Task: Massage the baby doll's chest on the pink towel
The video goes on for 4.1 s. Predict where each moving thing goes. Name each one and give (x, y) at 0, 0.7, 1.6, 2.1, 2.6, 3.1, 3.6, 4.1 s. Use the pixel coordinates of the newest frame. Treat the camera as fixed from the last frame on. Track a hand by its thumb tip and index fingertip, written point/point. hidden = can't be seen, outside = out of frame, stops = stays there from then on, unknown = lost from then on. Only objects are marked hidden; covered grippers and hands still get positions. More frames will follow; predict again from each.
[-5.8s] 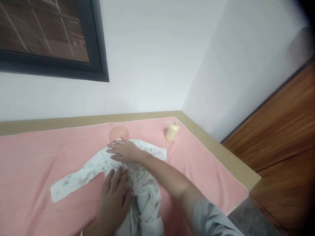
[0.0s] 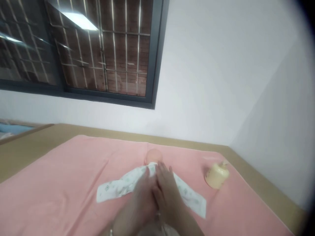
left hand: (149, 165)/(163, 166) (141, 164)/(142, 160) (139, 167)/(143, 170) (140, 171)/(140, 173) (140, 167)/(140, 172) stops
right hand: (154, 189)/(156, 167) (160, 187)/(160, 169) (143, 189)/(139, 178) (144, 197)/(141, 179) (151, 196)/(147, 177) (157, 190)/(156, 172) (151, 179)/(148, 167) (147, 177)/(144, 167)

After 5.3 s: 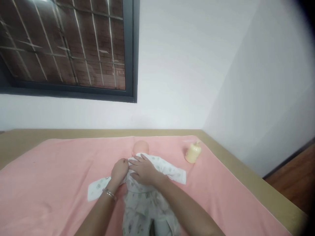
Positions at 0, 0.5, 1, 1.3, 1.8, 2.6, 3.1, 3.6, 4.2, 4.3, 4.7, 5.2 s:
baby doll in a white patterned onesie: (142, 182) (143, 182) (143, 182) (145, 181) (145, 183) (148, 182) (146, 177) (148, 183) (144, 185) stops
left hand: (126, 160)/(128, 164) (136, 160)/(134, 156) (136, 156)/(134, 161) (141, 160)/(137, 160) (139, 160)/(137, 162) (145, 169)/(139, 162) (146, 168)/(138, 163) (144, 169)/(137, 163) (138, 160)/(136, 162) (142, 168)/(136, 161) (140, 158)/(136, 162) (140, 157)/(136, 162)
right hand: (131, 174)/(127, 169) (148, 174)/(151, 162) (149, 154)/(150, 159) (147, 154)/(148, 158) (147, 159)/(149, 159) (146, 158)/(147, 162) unknown

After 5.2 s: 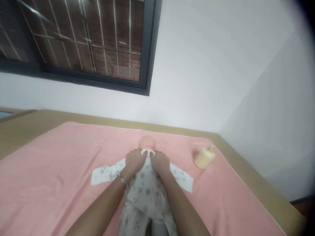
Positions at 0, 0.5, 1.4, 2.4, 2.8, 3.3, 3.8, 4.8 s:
left hand: (146, 151)/(141, 155) (146, 151)/(141, 155) (146, 151)/(140, 154) (148, 173)/(142, 160) (146, 152)/(142, 154) (145, 148)/(142, 155) (145, 152)/(141, 155) (149, 160)/(144, 154)
right hand: (152, 152)/(155, 156) (153, 153)/(156, 156) (152, 153)/(156, 156) (156, 152)/(156, 155) (155, 158)/(155, 155) (153, 160)/(155, 155) (154, 159)/(155, 157) (157, 150)/(156, 155)

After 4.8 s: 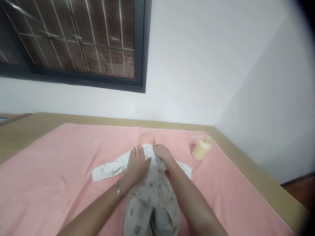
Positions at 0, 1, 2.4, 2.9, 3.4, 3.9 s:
left hand: (148, 155)/(143, 150) (144, 149)/(140, 152) (146, 147)/(140, 151) (142, 147)/(140, 148) (144, 151)/(141, 150) (147, 155)/(141, 151)
right hand: (155, 146)/(155, 150) (151, 153)/(154, 150) (153, 147)/(154, 151) (150, 153)/(154, 149) (154, 151)/(155, 152) (155, 147)/(155, 151)

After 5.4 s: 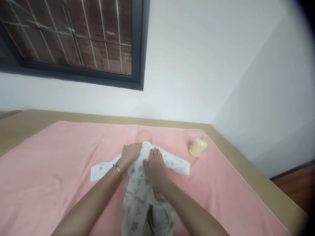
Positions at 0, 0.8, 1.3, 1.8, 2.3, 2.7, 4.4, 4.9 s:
left hand: (141, 143)/(139, 150) (143, 145)/(139, 150) (143, 145)/(138, 150) (143, 145)/(137, 149) (141, 175)/(132, 160) (143, 180)/(135, 164) unknown
right hand: (146, 160)/(151, 149) (149, 145)/(151, 149) (150, 145)/(152, 149) (150, 145)/(152, 148) (139, 164)/(134, 156) (143, 158)/(138, 149) unknown

